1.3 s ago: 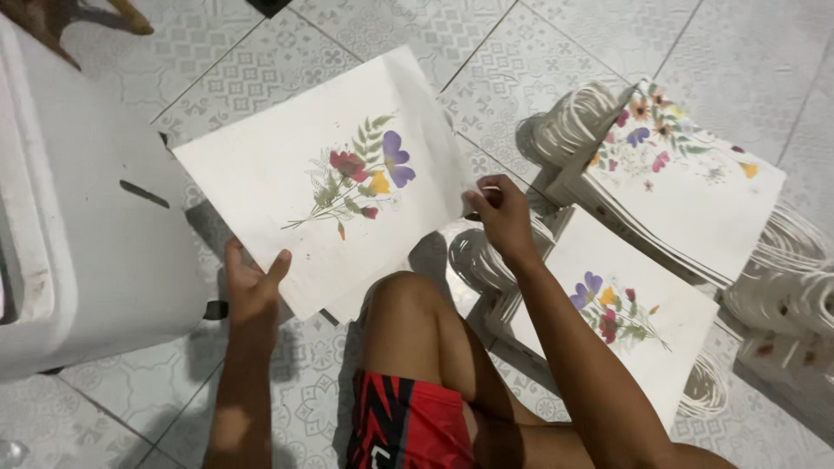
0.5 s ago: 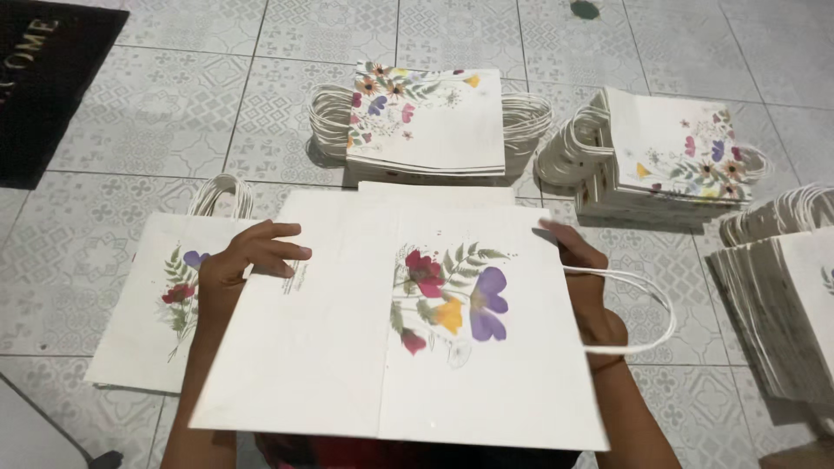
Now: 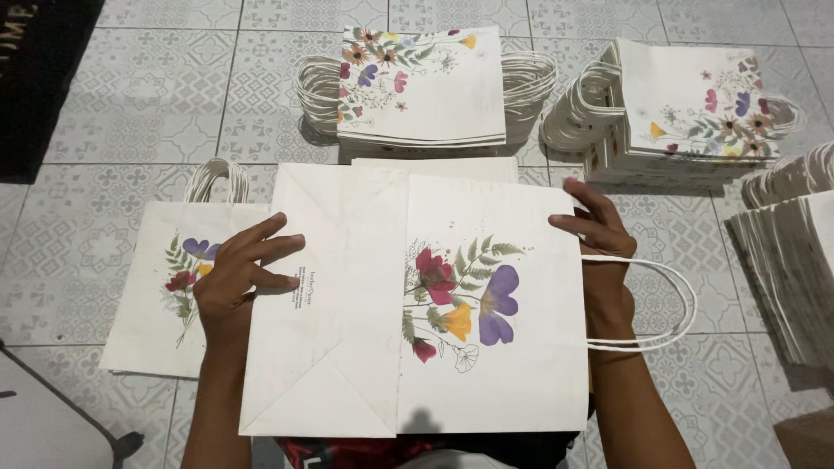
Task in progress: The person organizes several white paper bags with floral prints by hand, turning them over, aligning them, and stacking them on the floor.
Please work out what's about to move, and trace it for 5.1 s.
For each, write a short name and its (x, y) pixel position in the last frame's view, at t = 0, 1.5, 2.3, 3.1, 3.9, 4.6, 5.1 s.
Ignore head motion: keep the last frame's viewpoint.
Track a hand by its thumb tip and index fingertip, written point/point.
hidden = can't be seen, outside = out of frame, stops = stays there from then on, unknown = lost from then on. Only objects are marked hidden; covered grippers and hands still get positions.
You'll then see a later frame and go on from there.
white paper bag with bouquet print: (417, 302) (406, 225) (437, 345) (418, 239) (495, 254) (421, 217) (427, 224)
left hand: (290, 271)/(297, 288) (306, 262)/(294, 242) (303, 295)/(307, 319) (372, 332)/(341, 308) (479, 330)/(482, 302) (339, 230)/(326, 216) (349, 225)/(331, 217)
right hand: (546, 234)/(553, 220) (511, 290)/(522, 268) (556, 279)/(552, 265) (537, 243)/(540, 239) (496, 251)/(492, 233) (522, 249)/(531, 240) (523, 238)/(536, 245)

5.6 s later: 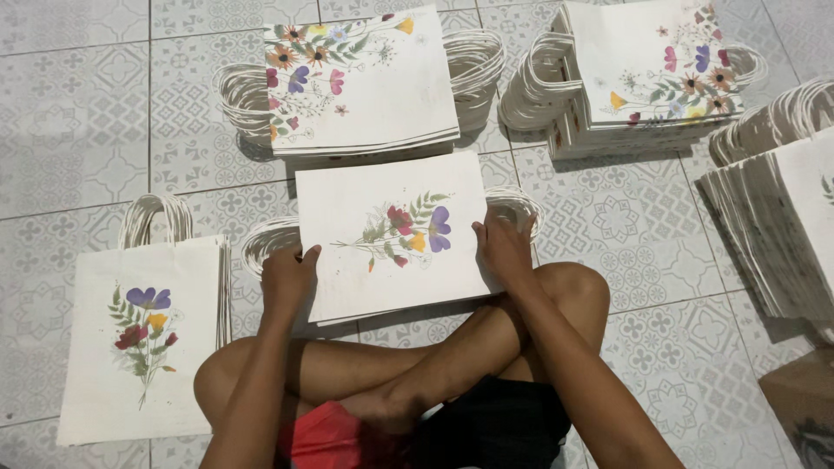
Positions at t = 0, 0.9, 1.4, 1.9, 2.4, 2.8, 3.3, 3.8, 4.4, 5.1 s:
white paper bag with bouquet print: (143, 339) (143, 339) (143, 339) (143, 339) (143, 339) (143, 339) (143, 339) (143, 339) (143, 339) (94, 367)
left hand: (321, 248)/(308, 255) (332, 249)/(305, 250) (375, 322)/(352, 267) (362, 330)/(357, 282) (359, 323)/(360, 290) (316, 248)/(294, 250) (331, 254)/(304, 247) (189, 360)/(177, 345) (107, 447)/(106, 444) (59, 450)/(55, 445)
right hand: (475, 221)/(487, 213) (463, 219)/(484, 215) (469, 218)/(488, 203) (468, 222)/(487, 205) (466, 224)/(487, 207) (478, 216)/(483, 233) (469, 211)/(480, 229) (417, 191)/(420, 181) (164, 272)/(161, 241) (137, 274)/(146, 269)

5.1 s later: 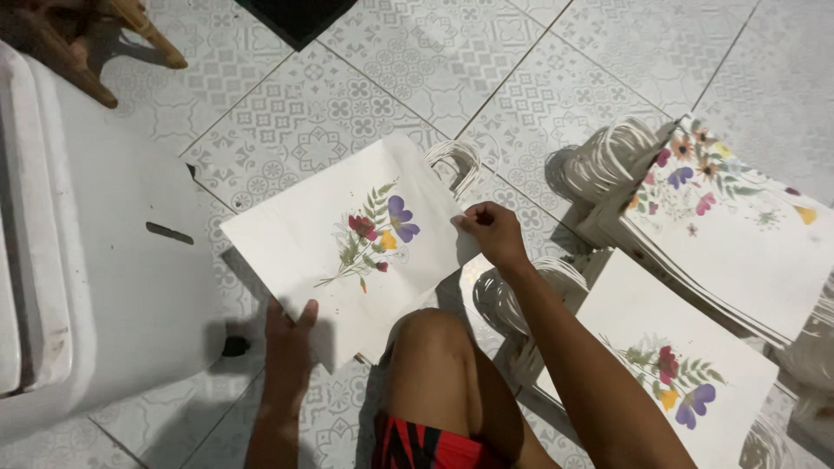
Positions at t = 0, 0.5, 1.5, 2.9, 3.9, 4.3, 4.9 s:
white paper bag with bouquet print: (352, 248) (514, 254) (727, 395) outside (752, 402) outside outside
left hand: (312, 303)/(301, 289) (395, 334)/(385, 278) (647, 356)/(644, 326) (704, 443)/(694, 438) (653, 378)/(647, 337) outside outside
right hand: (456, 218)/(466, 221) (726, 375)/(699, 319) outside outside outside outside outside

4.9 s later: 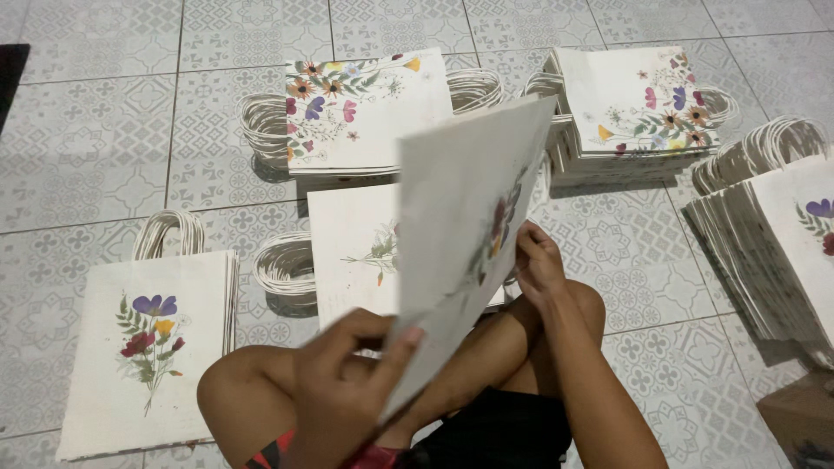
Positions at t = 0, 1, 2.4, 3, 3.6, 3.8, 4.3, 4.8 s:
white paper bag with bouquet print: (463, 248) (407, 326) (396, 256) (404, 254) stops
left hand: (410, 330)/(397, 340) (270, 293)/(271, 308) (309, 256)/(297, 259) (345, 256)/(320, 267) (336, 259)/(307, 249) (372, 257)/(356, 234) (374, 258)/(352, 232) (368, 237)/(356, 212)
right hand: (516, 231)/(518, 236) (531, 246)/(536, 244) (490, 226)/(495, 229) (484, 227)/(493, 223) (487, 229)/(504, 214) (439, 251)/(447, 222) (420, 245)/(439, 219) (381, 228)/(387, 199)

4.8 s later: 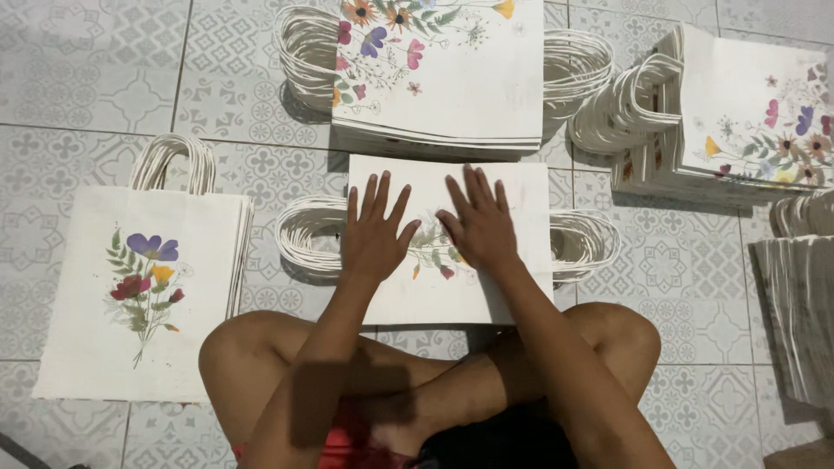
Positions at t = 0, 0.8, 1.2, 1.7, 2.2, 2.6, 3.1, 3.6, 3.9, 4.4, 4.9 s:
white paper bag with bouquet print: (143, 293) (143, 293) (143, 293) (143, 293) (143, 293) (143, 293) (135, 291) (101, 309) (46, 284) (314, 197) (447, 233)
left hand: (419, 221)/(408, 188) (361, 245)/(334, 233) (383, 254)/(352, 250) (382, 259)/(353, 243) (129, 376)/(131, 364) (100, 414)/(96, 405) (106, 400)/(92, 403) (63, 395)/(15, 407) outside (175, 325)/(131, 292) (345, 271)/(330, 244)
right hand: (436, 214)/(447, 178) (550, 246)/(559, 246) (542, 249)/(551, 259) (541, 252)/(558, 253) (359, 213)/(367, 206) (214, 232)/(205, 201) (200, 223)/(198, 196) (204, 226)/(209, 205) (195, 231)/(226, 213) (513, 253)/(519, 220) (574, 294)/(575, 280)

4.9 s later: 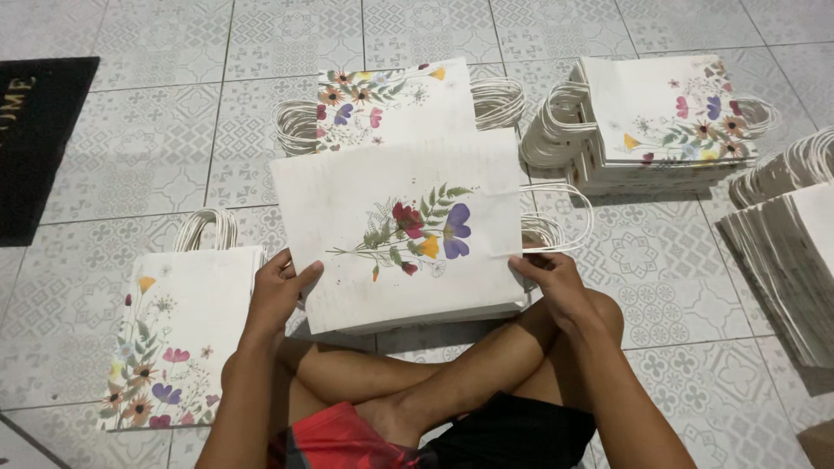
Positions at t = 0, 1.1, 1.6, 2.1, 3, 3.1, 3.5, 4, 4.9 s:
white paper bag with bouquet print: (404, 231) (431, 298) (427, 319) (422, 323) (409, 246) (412, 249) (415, 257) (416, 256) (429, 254)
left hand: (323, 264)/(312, 249) (320, 292)/(309, 280) (318, 304)/(315, 314) (315, 306)/(311, 319) (334, 263)/(314, 246) (336, 263)/(317, 247) (340, 271)/(323, 260) (329, 252)/(318, 253) (364, 258)/(344, 254)
right hand: (506, 257)/(509, 248) (546, 250)/(545, 230) (533, 259)/(542, 246) (526, 262)/(536, 247) (507, 268)/(515, 259) (500, 273)/(511, 266) (498, 276)/(507, 273) (502, 244)/(510, 242) (495, 229)/(504, 228)

